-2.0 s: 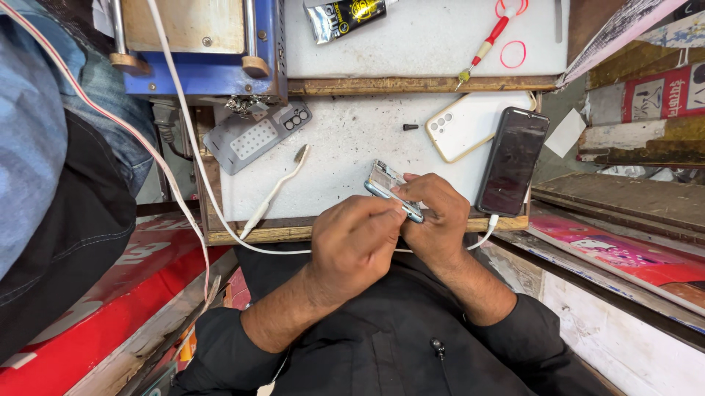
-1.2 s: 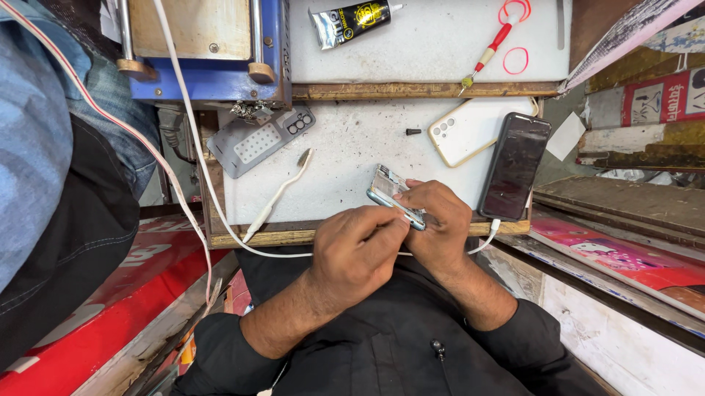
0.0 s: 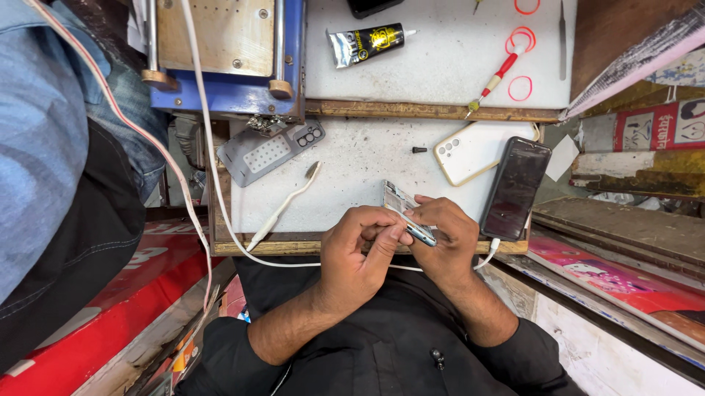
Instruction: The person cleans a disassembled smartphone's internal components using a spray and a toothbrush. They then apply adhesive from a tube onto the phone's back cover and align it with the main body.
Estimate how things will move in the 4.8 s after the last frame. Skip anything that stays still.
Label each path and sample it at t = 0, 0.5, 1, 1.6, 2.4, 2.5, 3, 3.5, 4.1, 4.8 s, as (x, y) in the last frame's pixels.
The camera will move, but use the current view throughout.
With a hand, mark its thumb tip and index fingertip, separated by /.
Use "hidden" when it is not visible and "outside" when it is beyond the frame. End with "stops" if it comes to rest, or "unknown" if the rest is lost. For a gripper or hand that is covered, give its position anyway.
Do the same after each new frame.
left hand: (398, 229)/(393, 220) (401, 230)/(399, 227) (395, 230)/(399, 225) (398, 225)/(396, 219) (399, 225)/(398, 219) (398, 225)/(398, 219) (404, 227)/(404, 222) (408, 235)/(405, 230) (399, 227)/(399, 218) (402, 237)/(399, 235)
right hand: (399, 225)/(412, 217) (403, 220)/(411, 217) (405, 219)/(409, 214) (399, 218)/(409, 213) (398, 218)/(411, 212) (399, 218)/(412, 213) (400, 221)/(413, 217) (410, 216)/(415, 212) (403, 219)/(409, 214) (404, 218)/(408, 214)

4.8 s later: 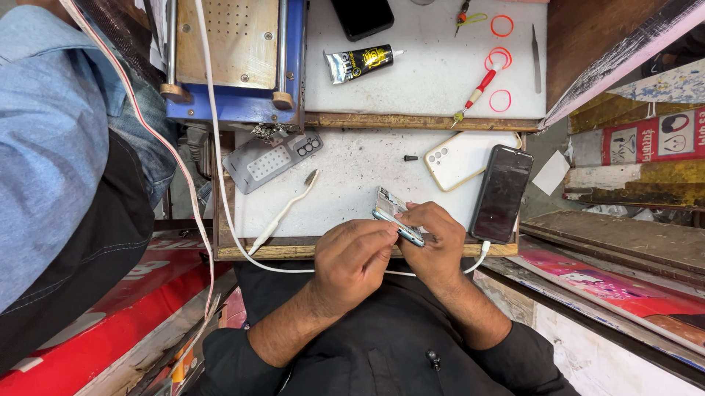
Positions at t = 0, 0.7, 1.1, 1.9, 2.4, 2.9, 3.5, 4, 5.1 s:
left hand: (393, 237)/(390, 234) (391, 241)/(392, 236) (386, 234)/(384, 232) (389, 224)/(384, 220) (393, 240)/(398, 235) (387, 228)/(385, 225) (397, 237)/(391, 233) (385, 226)/(381, 220) (389, 230)/(382, 224)

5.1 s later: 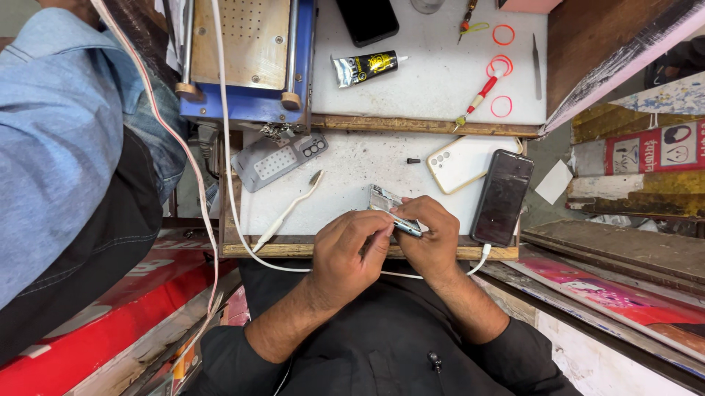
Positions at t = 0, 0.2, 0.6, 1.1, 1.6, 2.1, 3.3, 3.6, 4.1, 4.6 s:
disassembled light-blue smartphone body: (392, 210) (392, 209) (394, 206) (396, 203) (393, 208) (399, 208) (405, 197) (400, 197) (400, 199) (399, 207)
red and white screwdriver: (479, 98) (479, 98) (479, 98) (479, 98) (479, 98) (479, 98) (461, 8) outside outside outside
brown and gold screwdriver: (469, 14) (469, 14) (469, 14) (469, 14) (469, 14) (469, 14) outside outside outside outside
left hand: (390, 227)/(383, 220) (393, 229)/(390, 225) (401, 228)/(397, 217) (394, 228)/(398, 219) (395, 233)/(400, 225) (384, 222)/(382, 212) (399, 224)/(397, 218) (397, 226)/(393, 220) (394, 227)/(393, 220) (392, 233)/(389, 225)
right hand: (393, 219)/(395, 213) (390, 220)/(395, 213) (397, 220)/(399, 210) (399, 219)/(401, 209) (395, 221)/(397, 212) (394, 214)/(401, 209) (465, 23)/(476, 1) (463, 14)/outside (551, 234)/(549, 228) (454, 328)/(435, 311)

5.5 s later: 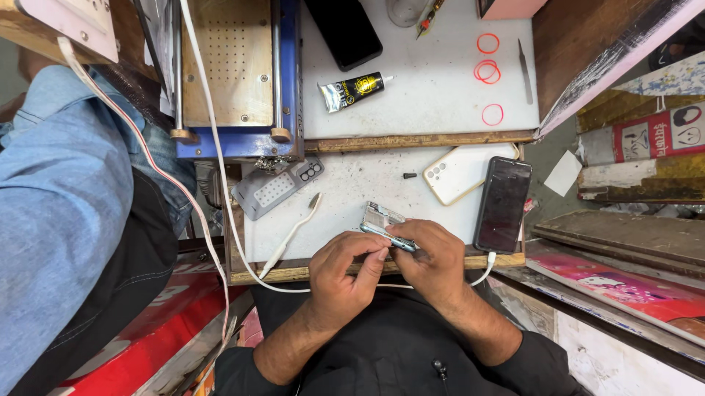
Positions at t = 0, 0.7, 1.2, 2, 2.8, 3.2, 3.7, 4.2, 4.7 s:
left hand: (384, 248)/(379, 242) (390, 250)/(387, 246) (384, 248)/(380, 243) (381, 248)/(374, 245) (387, 250)/(383, 246) (381, 242)/(377, 237) (389, 249)/(389, 245) (390, 255)/(396, 250) (397, 254)/(397, 252)

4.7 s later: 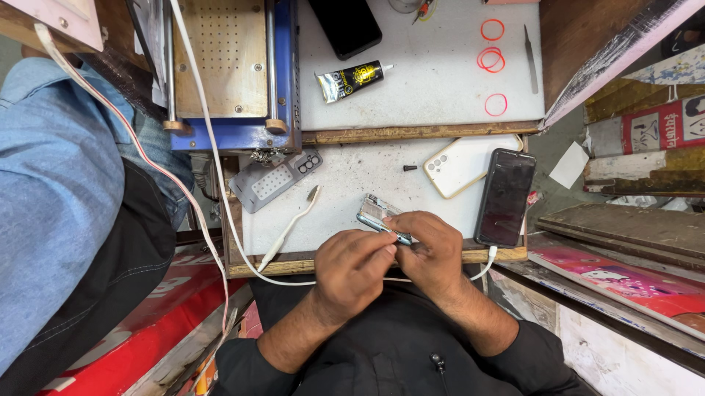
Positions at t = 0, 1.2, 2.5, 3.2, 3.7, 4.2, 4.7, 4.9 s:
white toothbrush: (290, 225) (290, 225) (290, 225) (290, 225) (290, 225) (290, 225) (288, 222) (300, 239)
left hand: (393, 247)/(393, 246) (366, 228)/(365, 219) (383, 238)/(381, 233) (389, 242)/(388, 237) (375, 237)/(379, 232) (307, 216)/(304, 210) (295, 234)/(284, 214) (301, 244)/(298, 225)

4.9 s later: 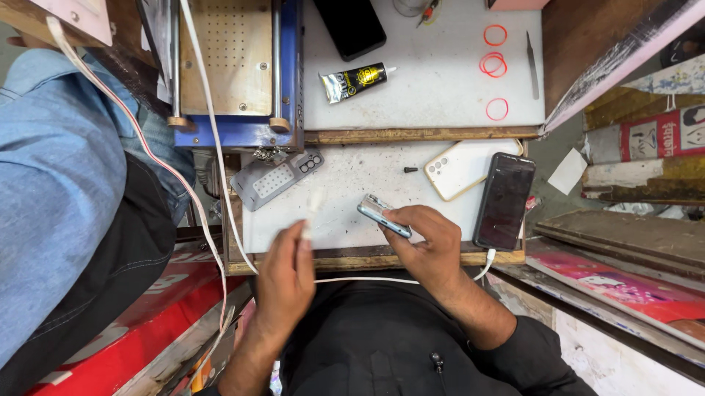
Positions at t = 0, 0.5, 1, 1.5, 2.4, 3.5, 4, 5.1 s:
white toothbrush: (304, 235) (363, 239) (357, 238) (361, 237) (366, 235) stops
left hand: (305, 241)/(303, 222) (364, 245)/(363, 224) (359, 245)/(359, 223) (360, 247)/(362, 222) (366, 243)/(369, 221) stops
right hand: (388, 226)/(392, 213) (383, 214)/(384, 200) (382, 213)/(384, 201) (385, 214)/(383, 201) (386, 213)/(388, 202) stops

